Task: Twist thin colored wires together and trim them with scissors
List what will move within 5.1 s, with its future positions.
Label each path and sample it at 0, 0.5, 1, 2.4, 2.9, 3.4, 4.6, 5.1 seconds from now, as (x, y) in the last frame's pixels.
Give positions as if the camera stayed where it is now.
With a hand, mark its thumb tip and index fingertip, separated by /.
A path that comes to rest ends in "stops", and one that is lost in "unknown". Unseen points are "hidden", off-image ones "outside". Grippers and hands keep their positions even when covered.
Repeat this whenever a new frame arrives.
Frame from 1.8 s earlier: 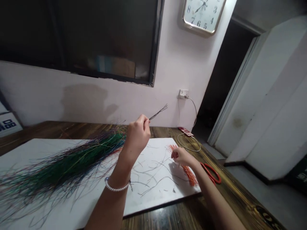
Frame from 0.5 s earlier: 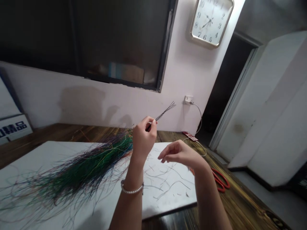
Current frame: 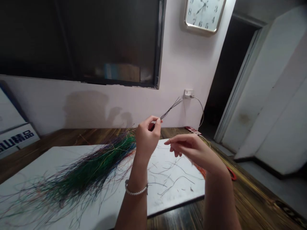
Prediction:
bundle of thin black wires: (162, 118) (185, 122) (189, 123) (186, 121) (187, 122) (188, 123) (192, 125) (188, 123)
single thin binding wire: hidden hidden (187, 121) (192, 127) (193, 128) (196, 129) (198, 131) (196, 128)
left hand: (161, 121)/(163, 126) (184, 125)/(186, 131) (188, 127)/(189, 134) (184, 124)/(187, 133) (187, 125)/(188, 134) (190, 128)/(189, 135) (194, 127)/(192, 138) (189, 125)/(191, 133)
right hand: (172, 146)/(164, 146) (189, 126)/(187, 126) (189, 125)/(188, 123) (199, 134)/(196, 131) (198, 138)/(195, 132) (201, 138)/(203, 132) (210, 125)/(219, 126) (222, 122)/(232, 125)

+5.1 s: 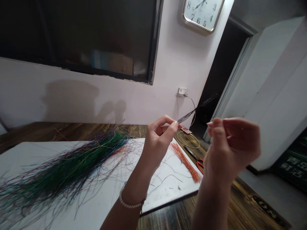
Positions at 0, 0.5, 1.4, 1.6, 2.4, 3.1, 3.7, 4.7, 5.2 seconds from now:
bundle of thin black wires: (178, 121) (180, 122) (182, 123) (182, 123) (186, 130) (191, 130) (188, 129) (183, 127) (182, 127)
single thin binding wire: (186, 127) (185, 125) (178, 123) (177, 123) (185, 137) (192, 137) (188, 135) (184, 130) (182, 130)
left hand: (179, 123)/(181, 132) (180, 123)/(179, 132) (182, 125)/(177, 135) (182, 125)/(176, 136) (182, 133)/(179, 142) (192, 134)/(188, 144) (187, 133)/(186, 141) (182, 130)/(180, 139) (181, 129)/(179, 139)
right hand: (214, 121)/(223, 125) (191, 121)/(194, 120) (182, 125)/(180, 122) (181, 126)/(179, 124) (183, 133)/(181, 126) (191, 133)/(186, 130) (190, 132)/(184, 131) (187, 133)/(183, 133) (184, 132)/(183, 133)

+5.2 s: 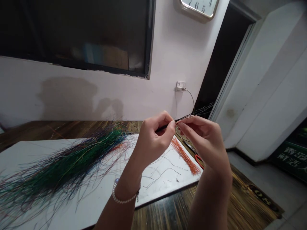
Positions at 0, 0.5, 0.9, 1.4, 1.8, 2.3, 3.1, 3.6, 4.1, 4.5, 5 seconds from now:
bundle of thin black wires: (177, 121) (171, 122) (169, 122) (170, 123) (169, 123) (173, 122) (175, 124) (176, 122) (180, 119) (181, 118) (183, 119)
single thin binding wire: (177, 124) hidden hidden hidden hidden hidden (178, 126) (179, 124) (179, 116) (180, 114) (183, 113)
left hand: (175, 123)/(173, 133) (168, 125)/(167, 133) (167, 125)/(167, 135) (169, 127)/(167, 136) (168, 128)/(167, 137) (168, 129)/(168, 136) (177, 127)/(177, 134) (177, 122)/(181, 126) (180, 120)/(185, 121) (181, 119)/(186, 122) (185, 120)/(190, 121)
right hand: (179, 126)/(177, 127) (176, 129)/(173, 130) (173, 129)/(170, 129) (176, 127)/(172, 130) (178, 125)/(172, 131) (181, 123)/(173, 128) (185, 122)/(179, 127) (186, 119)/(178, 126) (192, 116)/(182, 123) (193, 117)/(184, 122) (194, 120)/(186, 124)

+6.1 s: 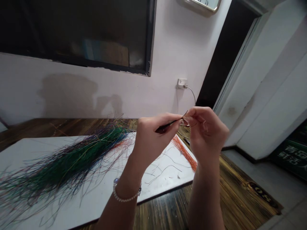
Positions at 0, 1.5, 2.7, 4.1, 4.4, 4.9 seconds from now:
bundle of thin black wires: (181, 119) (175, 114) (179, 114) (173, 125) (166, 134) (172, 122)
single thin binding wire: (185, 115) (177, 114) (182, 111) hidden hidden hidden
left hand: (180, 123)/(186, 119) (176, 120)/(177, 119) (179, 120)/(181, 117) (169, 126)/(172, 129) (165, 131)/(165, 138) (170, 123)/(169, 124)
right hand: (189, 117)/(186, 118) (182, 117)/(181, 118) (183, 118)/(183, 120) (183, 121)/(175, 128) (172, 127)/(169, 136) (174, 124)/(174, 124)

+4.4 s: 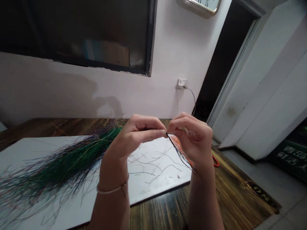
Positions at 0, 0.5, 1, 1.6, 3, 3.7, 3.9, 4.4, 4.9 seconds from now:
bundle of thin black wires: (167, 134) (172, 122) (170, 121) (175, 121) (173, 121) (174, 119) (171, 120) (160, 123) (158, 133)
left hand: (165, 131)/(166, 138) (170, 123)/(169, 124) (169, 121)/(169, 126) (173, 122)/(173, 126) (170, 122)/(170, 125) (159, 105)/(164, 106) (157, 106)/(159, 104) (155, 106)/(154, 101) (160, 120)/(163, 122)
right hand: (173, 127)/(169, 136) (174, 124)/(175, 124) (174, 124)/(174, 124) (177, 120)/(177, 123) (175, 121)/(175, 119) (179, 119)/(175, 121) (178, 120)/(173, 122) (168, 126)/(164, 129) (174, 124)/(171, 121)

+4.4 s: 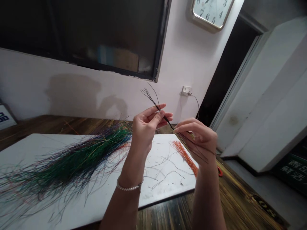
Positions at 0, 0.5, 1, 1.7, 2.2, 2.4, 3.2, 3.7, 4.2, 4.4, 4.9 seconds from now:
bundle of thin black wires: (172, 127) (169, 136) (180, 136) (180, 132) (180, 133) stops
left hand: (168, 111)/(167, 106) (171, 124)/(174, 126) (183, 133)/(186, 137) (186, 130)/(183, 132) (185, 130)/(184, 132) (186, 130)/(184, 132) (184, 128)/(183, 131) stops
right hand: (179, 130)/(177, 133) (184, 129)/(182, 126) (179, 125)/(181, 120) (185, 123)/(186, 119) (186, 121)/(186, 121) (186, 121)/(186, 121) (188, 119)/(188, 120) (184, 124)/(187, 119) (184, 123)/(187, 121) (183, 124)/(184, 123) (183, 125)/(181, 124)

